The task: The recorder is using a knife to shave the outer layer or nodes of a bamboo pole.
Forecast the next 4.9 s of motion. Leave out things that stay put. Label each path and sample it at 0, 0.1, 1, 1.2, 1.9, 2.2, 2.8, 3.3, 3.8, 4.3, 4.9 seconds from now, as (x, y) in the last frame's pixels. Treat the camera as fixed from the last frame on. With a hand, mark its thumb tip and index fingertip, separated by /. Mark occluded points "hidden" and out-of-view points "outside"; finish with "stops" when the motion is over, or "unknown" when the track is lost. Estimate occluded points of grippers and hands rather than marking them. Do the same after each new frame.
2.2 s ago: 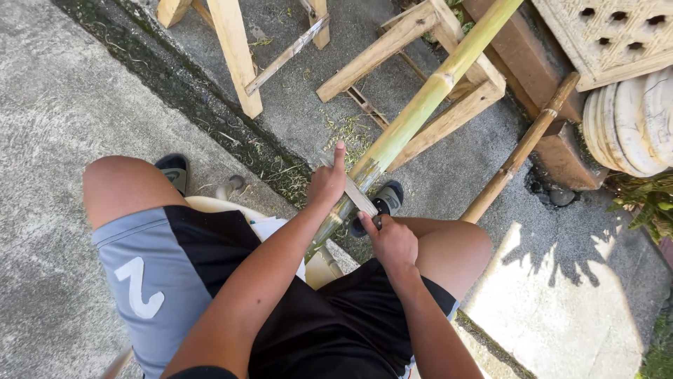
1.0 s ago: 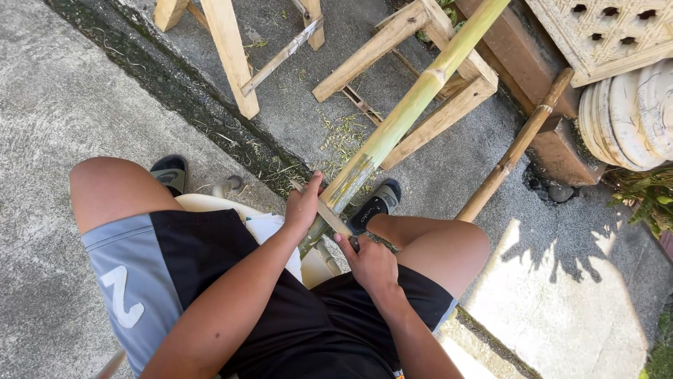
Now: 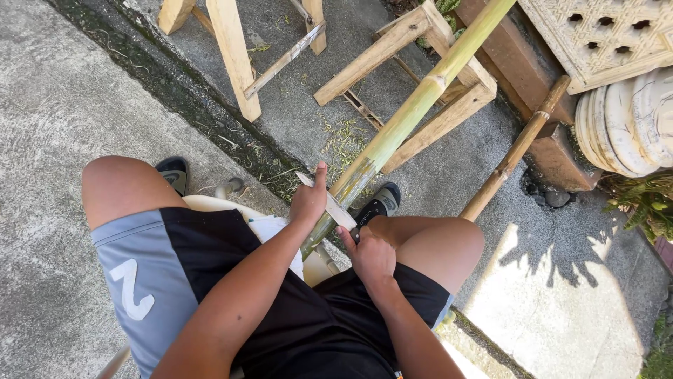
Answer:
metal knife with dark handle: (338, 212) (337, 212) (348, 205) (336, 214) (333, 218) (333, 218) (337, 215) (337, 219) (351, 203) (358, 190) (349, 194)
left hand: (323, 164)/(321, 204) (322, 165)/(322, 205) (332, 157)/(329, 197) (319, 166)/(328, 197) (312, 172)/(322, 203) (312, 172)/(319, 203) (317, 168)/(319, 196) (315, 171)/(322, 201) (332, 157)/(335, 185) (338, 144)/(342, 176) (328, 149)/(328, 181)
right hand: (339, 230)/(361, 245) (339, 231)/(361, 247) (351, 221)/(374, 236) (342, 234)/(362, 255) (337, 236)/(361, 253) (334, 234)/(359, 252) (335, 231)/(363, 249) (336, 235)/(362, 251) (348, 219)/(375, 235) (356, 202)/(383, 221) (348, 203)/(373, 222)

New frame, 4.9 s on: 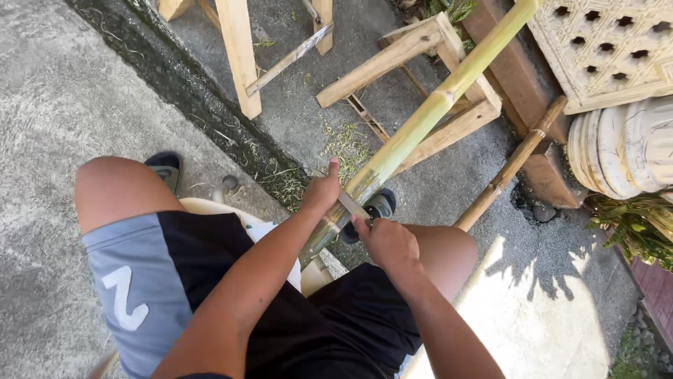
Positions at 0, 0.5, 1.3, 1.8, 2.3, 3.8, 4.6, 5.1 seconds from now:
metal knife with dark handle: (352, 206) (359, 207) (359, 208) (359, 210) (361, 205) (371, 197) (378, 192) (390, 182)
left hand: (335, 158)/(330, 189) (342, 160)/(333, 191) (343, 162)/(341, 194) (343, 164)/(335, 193) (346, 159)/(348, 196) (357, 150)/(348, 183) (364, 147)/(354, 178) (379, 135)/(368, 171)
right hand: (354, 219)/(375, 239) (360, 220)/(383, 240) (362, 221)/(379, 244) (363, 224)/(385, 243) (363, 216)/(382, 237) (374, 210)/(397, 230) (379, 202)/(403, 223) (392, 191)/(412, 215)

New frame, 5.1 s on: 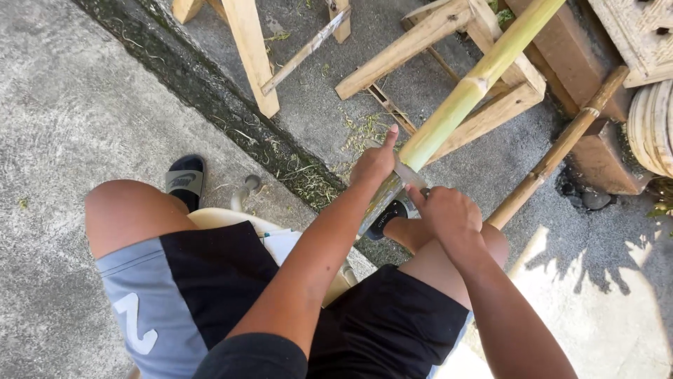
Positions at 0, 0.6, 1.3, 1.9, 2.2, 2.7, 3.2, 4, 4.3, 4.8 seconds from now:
metal knife with dark handle: (409, 176) (334, 234) (352, 242) (357, 236) (372, 218) (405, 194) (364, 245) (383, 212) (400, 194) (367, 228)
left hand: (394, 127)/(387, 164) (314, 180)/(320, 213) (355, 202)/(353, 187) (364, 195)/(364, 183) (378, 178)/(373, 169) (409, 152)/(400, 144) (363, 204)/(361, 190) (388, 169)/(372, 183) (407, 151)/(389, 165) (370, 184)/(360, 179)
right hand: (409, 188)/(434, 211) (335, 259)/(356, 265) (347, 254)/(370, 269) (350, 247)/(374, 264) (365, 230)/(388, 248) (398, 202)/(417, 224) (358, 257)/(380, 274) (378, 220)/(401, 243) (394, 200)/(415, 224) (364, 238)/(385, 259)

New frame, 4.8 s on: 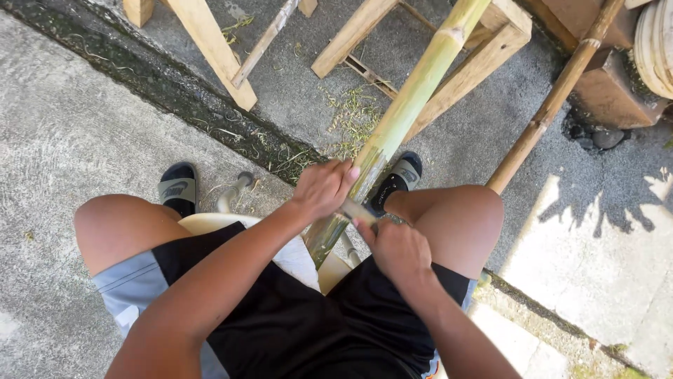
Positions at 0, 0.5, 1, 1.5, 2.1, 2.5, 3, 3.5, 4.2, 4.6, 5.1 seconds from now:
metal knife with dark handle: (360, 213) (357, 216) (377, 184) (386, 165) (347, 219) (337, 235) (340, 234) (341, 236) (347, 222) (346, 231) (353, 223)
left hand: (354, 169)/(346, 164) (354, 171)/(342, 182) (376, 139)/(362, 154) (388, 122)/(377, 110) (341, 176)/(331, 164) (335, 193)/(325, 196) (337, 193)/(329, 196) (336, 196)/(326, 206) (344, 184)/(330, 198) (346, 190)/(330, 204) (354, 178)/(336, 193)
right hand: (356, 224)/(383, 240) (352, 227)/(381, 241) (372, 192)/(398, 208) (382, 174)/(407, 195) (342, 231)/(370, 244) (332, 247)/(362, 260) (336, 247)/(365, 257) (337, 248)/(366, 260) (345, 236)/(373, 246) (342, 246)/(370, 257) (350, 232)/(376, 245)

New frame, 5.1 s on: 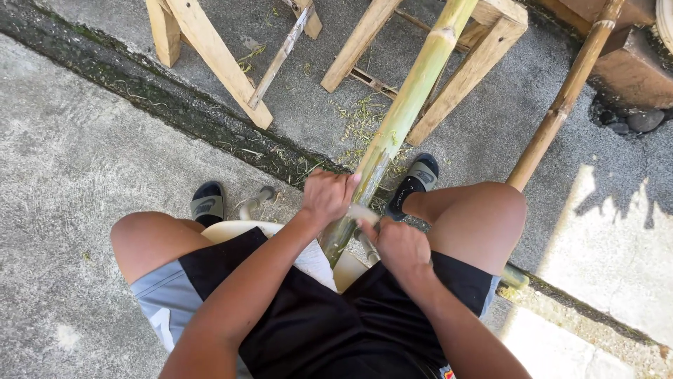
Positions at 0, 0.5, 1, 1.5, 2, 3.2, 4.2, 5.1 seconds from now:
metal knife with dark handle: (364, 215) (368, 212) (378, 186) (395, 151) (363, 225) (368, 214) (364, 219) (364, 217)
left hand: (361, 171)/(347, 188) (363, 172)/(348, 189) (373, 149)/(356, 168) (393, 111)/(372, 130) (360, 190)/(341, 196) (365, 176)/(346, 185) (360, 182)/(345, 179) (358, 180)/(347, 174)
right hand: (360, 223)/(388, 236) (364, 221)/(392, 232) (374, 197)/(399, 210) (389, 158)/(413, 176) (359, 238)/(381, 238) (357, 218)/(383, 232) (356, 228)/(383, 241) (356, 225)/(384, 238)

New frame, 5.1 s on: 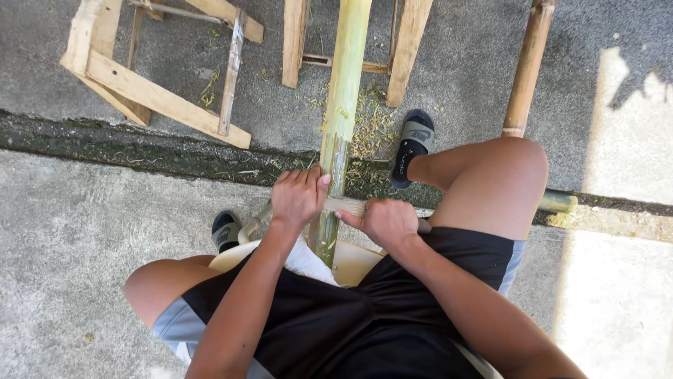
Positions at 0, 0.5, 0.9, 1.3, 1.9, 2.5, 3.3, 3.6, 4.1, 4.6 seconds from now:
metal knife with dark handle: (346, 206) (347, 207) (346, 211) (347, 212) (348, 204) (348, 196) (347, 175) (349, 172) (352, 155) (347, 213)
left hand: (324, 174)/(318, 170) (326, 175)/(318, 166) (325, 180)/(316, 167) (325, 180)/(316, 166) (327, 169)/(318, 156) (326, 162)/(318, 146) (327, 144)/(319, 131) (330, 137)/(322, 125) (331, 114)/(322, 104) (325, 180)/(316, 163)
right hand: (338, 217)/(376, 219) (339, 218)/(376, 221) (337, 221)/(375, 224) (338, 221)/(375, 224) (339, 213)/(374, 218) (339, 204)/(376, 208) (341, 188)/(375, 195) (341, 184)/(377, 193) (344, 164)/(382, 175) (340, 224)/(378, 227)

